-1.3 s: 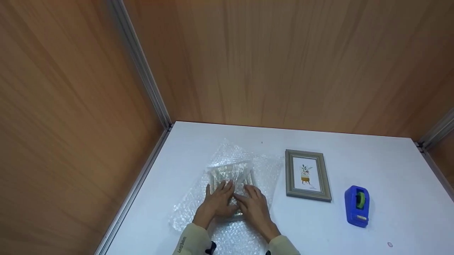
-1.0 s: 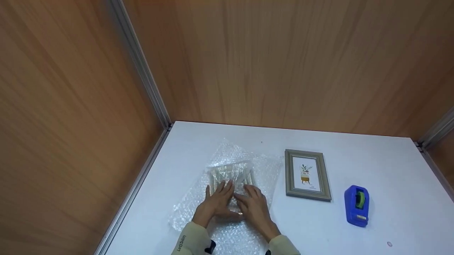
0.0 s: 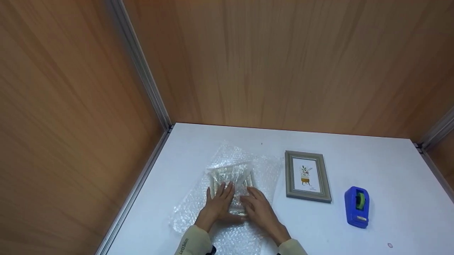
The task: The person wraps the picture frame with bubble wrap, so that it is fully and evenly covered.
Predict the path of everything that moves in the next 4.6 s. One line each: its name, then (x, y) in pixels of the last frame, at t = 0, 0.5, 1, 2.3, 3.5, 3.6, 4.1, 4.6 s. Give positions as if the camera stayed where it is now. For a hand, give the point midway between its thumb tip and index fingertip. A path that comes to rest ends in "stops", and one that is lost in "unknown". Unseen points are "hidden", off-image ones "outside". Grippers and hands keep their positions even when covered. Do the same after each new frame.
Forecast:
right hand: (239, 200) (272, 198) (320, 204) (359, 214) (359, 214) (359, 214) (359, 214) (359, 218)

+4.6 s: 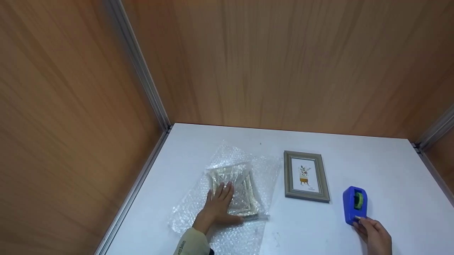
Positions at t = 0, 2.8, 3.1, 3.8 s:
right hand: (358, 218) (350, 227) (346, 223) unknown

